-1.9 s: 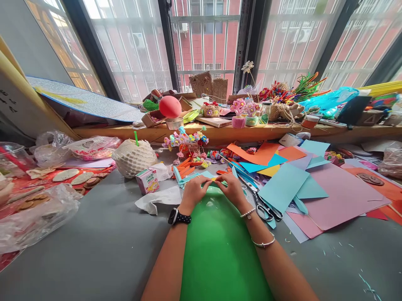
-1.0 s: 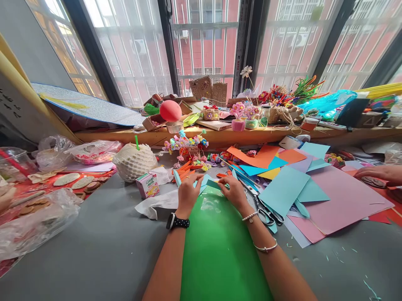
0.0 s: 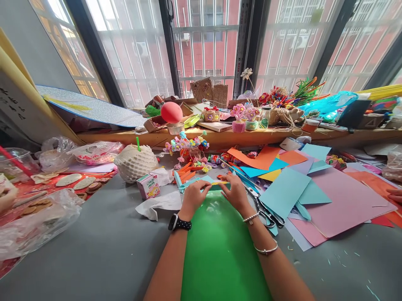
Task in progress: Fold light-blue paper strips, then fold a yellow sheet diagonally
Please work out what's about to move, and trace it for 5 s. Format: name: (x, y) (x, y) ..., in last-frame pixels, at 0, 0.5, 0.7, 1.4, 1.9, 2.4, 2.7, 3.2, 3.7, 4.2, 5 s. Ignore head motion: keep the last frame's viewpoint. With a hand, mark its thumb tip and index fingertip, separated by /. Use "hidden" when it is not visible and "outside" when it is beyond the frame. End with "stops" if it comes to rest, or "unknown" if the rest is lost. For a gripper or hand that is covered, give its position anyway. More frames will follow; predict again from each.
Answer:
small light-blue folded paper: (213, 186) (212, 186) (213, 188) (214, 184) (213, 183) (214, 184) (215, 181) (216, 186) (214, 193) stops
left hand: (210, 186)/(211, 187) (202, 180)/(204, 178) (210, 187)/(213, 187) (209, 186)/(212, 186) (199, 180)/(199, 178) (212, 189)/(215, 179) (216, 187)/(213, 179) (215, 184)/(218, 187) (212, 182)/(209, 189) (211, 180)/(209, 185) (216, 186)/(212, 180)
right hand: (221, 183)/(220, 181) (221, 185)/(218, 186) (218, 186)/(216, 187) (221, 183)/(220, 183) (226, 183)/(223, 184) (219, 183)/(218, 185) (218, 182)/(221, 188) (223, 179)/(220, 178) (219, 183)/(214, 174) (219, 187)/(209, 177) (220, 181)/(217, 181)

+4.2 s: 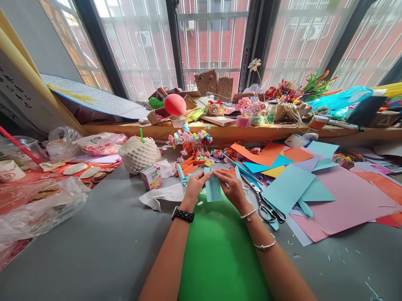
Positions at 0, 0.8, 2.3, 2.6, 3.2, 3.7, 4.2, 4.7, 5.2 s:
small light-blue folded paper: (213, 187) (215, 189) (217, 194) (216, 195) (211, 194) (209, 190) (212, 194) (216, 174) (214, 172)
left hand: (213, 173)/(211, 178) (218, 179)/(214, 173) (220, 181)/(215, 174) (220, 183)/(216, 175) (219, 182)/(213, 175) (215, 179)/(208, 172) (221, 185)/(216, 175) (218, 176)/(213, 178) (219, 180)/(221, 184)
right hand: (221, 180)/(211, 170) (222, 175)/(219, 174) (220, 177)/(220, 179) (220, 176)/(220, 181) (220, 176)/(220, 183) (218, 178)/(220, 183) (219, 178)/(221, 181) (232, 169)/(231, 172) (230, 169)/(230, 174)

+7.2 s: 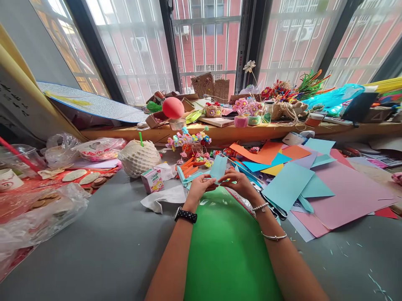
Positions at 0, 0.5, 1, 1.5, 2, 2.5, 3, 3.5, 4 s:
small light-blue folded paper: (218, 168) (218, 168) (215, 168) (212, 169) (209, 169) (210, 171) (205, 170) (205, 172) (207, 173)
left hand: (217, 180)/(213, 177) (220, 180)/(214, 175) (223, 184)/(217, 175) (223, 184)/(219, 177) (222, 183)/(218, 179) (221, 182)/(213, 176) (216, 178)/(208, 176) (217, 181)/(205, 177) (220, 183)/(212, 180)

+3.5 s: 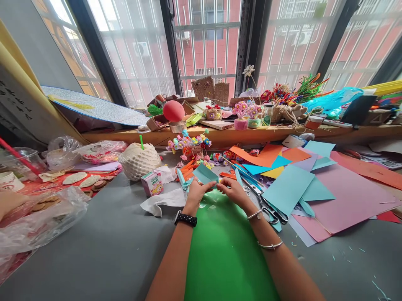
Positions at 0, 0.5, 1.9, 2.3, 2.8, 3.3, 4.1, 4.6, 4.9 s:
small light-blue folded paper: (205, 175) (207, 177) (218, 185) (214, 187) (212, 188) (215, 188) (215, 190) (215, 194) (215, 194)
left hand: (217, 184)/(205, 180) (220, 186)/(213, 183) (220, 184)/(220, 183) (216, 180)/(208, 189) (212, 176)/(207, 186) (218, 179)/(218, 187) (218, 180)/(213, 189) (220, 181)/(216, 190) (221, 183)/(217, 190)
right hand: (217, 185)/(221, 190) (219, 183)/(222, 186) (221, 180)/(221, 174) (220, 182)/(215, 172) (216, 183)/(211, 173) (223, 178)/(219, 179) (219, 182)/(219, 181) stops

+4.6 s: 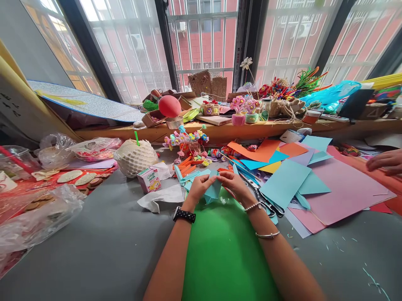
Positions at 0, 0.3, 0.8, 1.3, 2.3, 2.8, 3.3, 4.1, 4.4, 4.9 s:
small light-blue folded paper: (212, 189) (212, 189) (212, 188) (213, 189) (213, 188) (212, 187) (211, 186) (214, 190) (215, 173) (212, 167)
left hand: (217, 177)/(213, 185) (218, 178)/(214, 185) (218, 179)/(217, 185) (219, 181)/(218, 186) (219, 181)/(210, 187) (216, 179)/(213, 185) (215, 178)/(212, 183) (221, 183)/(219, 188) (212, 175)/(205, 166) (212, 173)/(212, 177)
right hand: (218, 178)/(217, 177) (218, 179)/(216, 177) (221, 175)/(217, 177) (220, 177)/(218, 178) (218, 175)/(218, 179) (217, 175)/(220, 182) (218, 174)/(220, 181) (221, 173)/(223, 179) (224, 171)/(228, 177) (214, 180)/(214, 184)

